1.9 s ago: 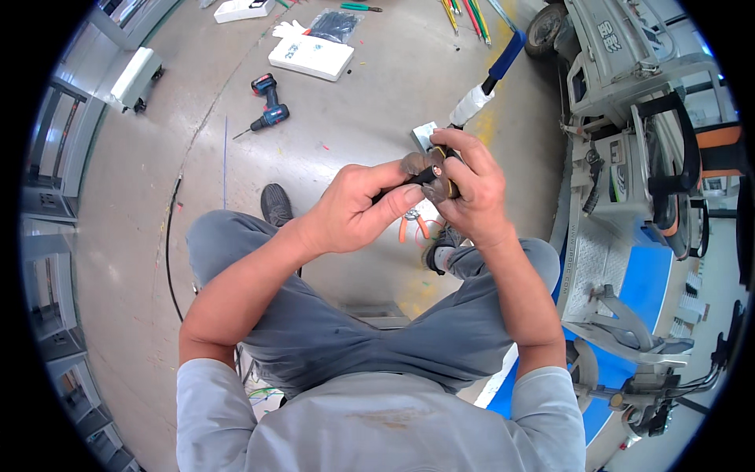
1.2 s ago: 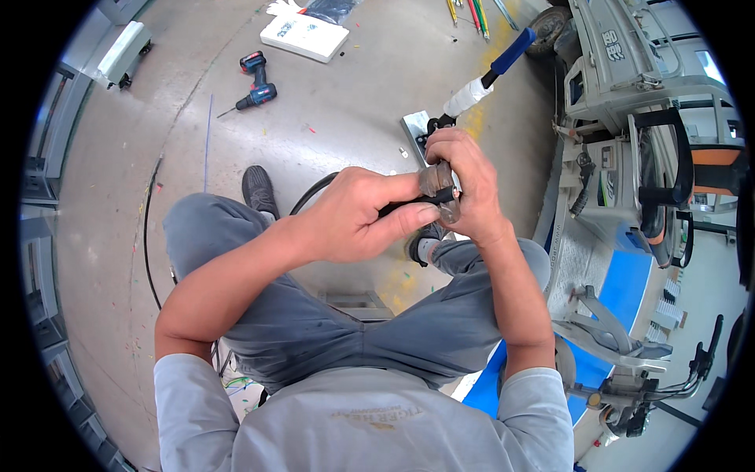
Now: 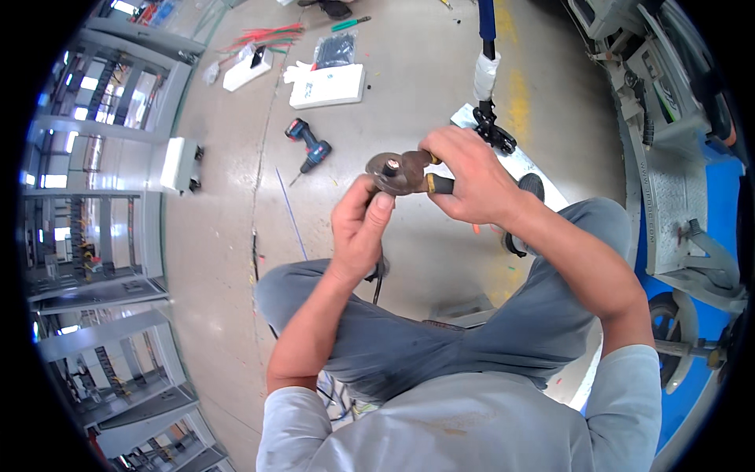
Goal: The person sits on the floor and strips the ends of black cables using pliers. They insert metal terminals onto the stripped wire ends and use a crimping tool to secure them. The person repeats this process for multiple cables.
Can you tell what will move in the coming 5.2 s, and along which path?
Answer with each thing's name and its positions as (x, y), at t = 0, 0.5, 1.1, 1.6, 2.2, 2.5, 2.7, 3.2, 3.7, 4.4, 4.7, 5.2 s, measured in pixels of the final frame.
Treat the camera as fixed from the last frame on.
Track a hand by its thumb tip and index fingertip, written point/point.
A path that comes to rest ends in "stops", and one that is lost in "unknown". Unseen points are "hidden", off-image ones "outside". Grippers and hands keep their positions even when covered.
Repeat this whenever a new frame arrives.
thick black cable: (379, 281) (409, 266) (408, 255) (416, 294) (407, 285) (429, 267) (423, 254) (394, 186) (344, 243) (316, 189) (302, 177) (293, 170)
black-handled cable cutter: (419, 175) (440, 179) (417, 165) (436, 186) (449, 182) (444, 165) (445, 156) (498, 135) (483, 220) (461, 257) stops
left hand: (386, 193)/(396, 180) (406, 209)/(428, 208) (372, 178)/(396, 181) (384, 200)/(423, 214) (393, 184)/(433, 201) (406, 177)/(434, 177) (420, 172)/(427, 160) (407, 188)/(394, 149) (296, 182)/(302, 158) (202, 200)/(217, 156) (204, 196)/(224, 172) (209, 194)/(234, 172)
right hand: (440, 184)/(430, 155) (456, 179)/(425, 142) (430, 172)/(422, 149) (440, 181)/(427, 157) (459, 203)/(443, 186) (457, 184)/(436, 161) (455, 187)/(432, 164) (498, 163)/(487, 151) (475, 222)/(476, 225) (452, 222)/(460, 220) (468, 183)/(480, 178) (465, 190)/(474, 184)

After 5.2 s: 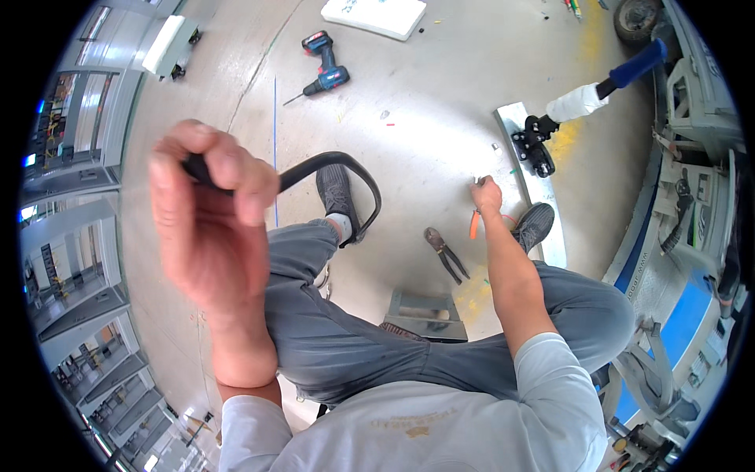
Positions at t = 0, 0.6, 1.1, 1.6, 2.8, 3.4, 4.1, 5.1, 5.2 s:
thick black cable: (334, 157) (362, 150) (342, 265) (422, 234) (349, 301) (495, 274) (342, 281) (357, 274) (358, 274)
silver metal terminal lug: (478, 179) hidden hidden (545, 456) outside (500, 460) (505, 413) (489, 367) (490, 368)
left hand: (154, 166)/(210, 128) (276, 162)/(328, 113) (349, 179)/(385, 144) (422, 260)/(475, 191) (498, 269)/(507, 253) (492, 280)/(500, 262) (495, 277)/(507, 260) (494, 292)/(494, 285) (496, 292)/(496, 285)
right hand: (474, 186)/(484, 182) (475, 182)/(482, 177) (439, 188)/(438, 181) (552, 185)/(523, 143) (553, 279)/(554, 255) (542, 288)/(541, 269) (540, 283)/(540, 266) (528, 300)/(528, 287) (529, 299)/(529, 285)

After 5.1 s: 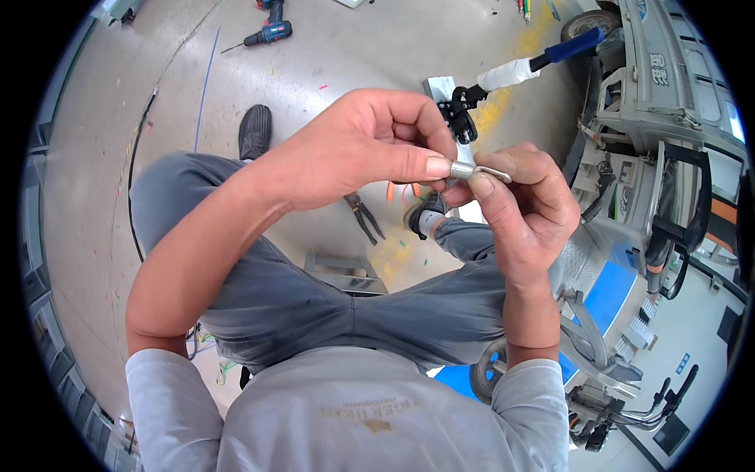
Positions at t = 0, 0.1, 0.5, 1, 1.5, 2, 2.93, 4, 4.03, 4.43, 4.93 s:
thick black cable: (293, 159) (294, 160) (298, 163) (296, 167) (359, 231) (363, 258) (364, 262) (383, 365) (382, 356) (360, 244) (200, 388)
silver metal terminal lug: (477, 171) (477, 174) (470, 170) (465, 177) (445, 207) (431, 189) (461, 187) (490, 309) (493, 300) (463, 256) (483, 250)
left hand: (444, 167)/(441, 164) (445, 170)/(443, 168) (442, 171)/(446, 168) (438, 182)/(437, 179) (419, 214)/(414, 205) (408, 197)/(411, 195) (428, 197)/(427, 184) (437, 317)/(439, 289) (436, 310)/(438, 280) (373, 246)/(374, 230) unknown
right hand: (478, 179)/(478, 162) (477, 181)/(477, 164) (474, 175)/(472, 167) (470, 182)/(468, 175) (449, 212)/(446, 204) (435, 192)/(433, 189) (463, 198)/(451, 183) (498, 317)/(483, 302) (500, 308)/(484, 295) (471, 261)/(455, 253) (493, 260)/(473, 243)

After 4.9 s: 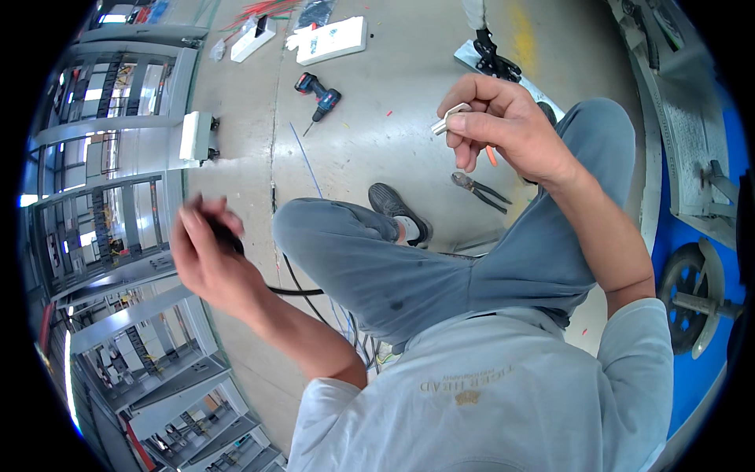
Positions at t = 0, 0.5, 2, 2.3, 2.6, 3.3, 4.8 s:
thick black cable: (289, 291) (320, 224) (316, 222) (316, 219) (389, 213) (313, 217) (317, 217)
silver metal terminal lug: (449, 118) (459, 111) (463, 143) (460, 144) (461, 146) (461, 144) (468, 149)
left hand: (188, 211)/(203, 191) (415, 130)/(427, 123) (434, 162)/(446, 151) (430, 163)/(447, 150) (431, 158)/(444, 154) (436, 170)/(438, 154) (444, 166)/(449, 158)
right hand: (457, 118)/(446, 120) (466, 112)/(454, 109) (474, 145)/(463, 136) (473, 148)/(458, 138) (474, 147)/(460, 139) (471, 149)/(457, 138) (476, 150)/(466, 143)

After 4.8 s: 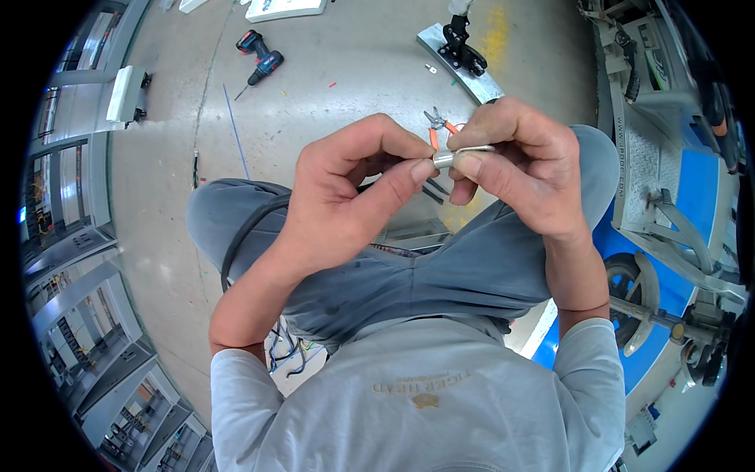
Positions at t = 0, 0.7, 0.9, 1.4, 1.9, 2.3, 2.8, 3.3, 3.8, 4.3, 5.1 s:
thick black cable: (248, 224) (252, 224) (249, 224) (251, 231) (247, 223) (248, 215) (251, 213) (259, 204) (258, 204) (252, 218) (255, 211)
silver metal terminal lug: (458, 155) (450, 152) (443, 150) (435, 146) (428, 145) (426, 140) (424, 136) (423, 131) (419, 134) (419, 135) (416, 141)
left hand: (424, 171)/(430, 161) (423, 175)/(429, 142) (414, 169)/(422, 138) (402, 163)/(402, 149) (398, 164)/(397, 155) (393, 152)/(394, 147) (389, 156)/(395, 151) (397, 154)/(400, 146) (395, 145)/(401, 146) (398, 140)/(399, 146) (399, 158)/(400, 150)
right hand: (468, 158)/(456, 147) (457, 155)/(452, 153) (449, 153)/(447, 153) (445, 150)/(434, 144) (436, 150)/(429, 144) (434, 145)/(426, 134) (428, 139)/(426, 140) (427, 133)/(426, 137) (423, 137)/(421, 136) (424, 137)/(422, 138) (422, 146)/(419, 144)

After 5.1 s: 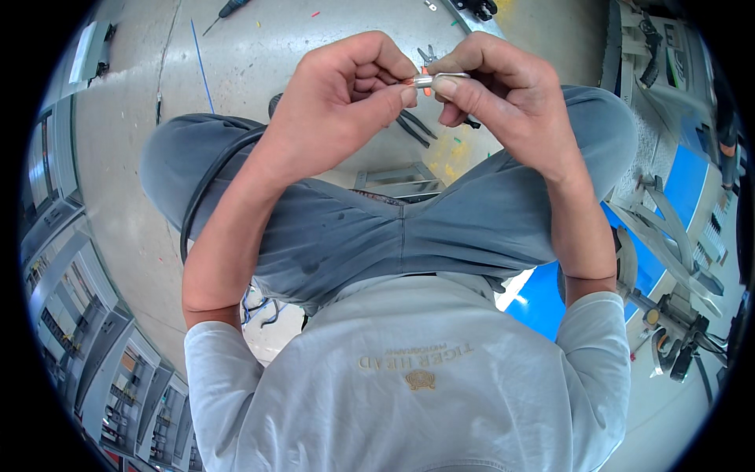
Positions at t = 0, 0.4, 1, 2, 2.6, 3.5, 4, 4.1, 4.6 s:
thick black cable: (216, 165) (217, 166) (220, 166) (211, 179) (215, 176) (362, 102) (343, 133) (336, 131) (217, 94)
silver metal terminal lug: (438, 78) (435, 79) (431, 81) (428, 82) (429, 90) (417, 88) stops
left hand: (414, 96)/(414, 85) (414, 95)/(424, 67) (407, 99)/(421, 69) (399, 100)/(398, 93) (388, 108)/(395, 98) (390, 105)/(384, 96) (390, 87)/(381, 91) (392, 83)/(384, 89) (396, 84)/(390, 90)
right hand: (447, 84)/(440, 82) (444, 84)/(437, 85) (438, 79)/(439, 88) (437, 82)/(428, 85) (436, 96)/(427, 91) (425, 86)/(414, 89) stops

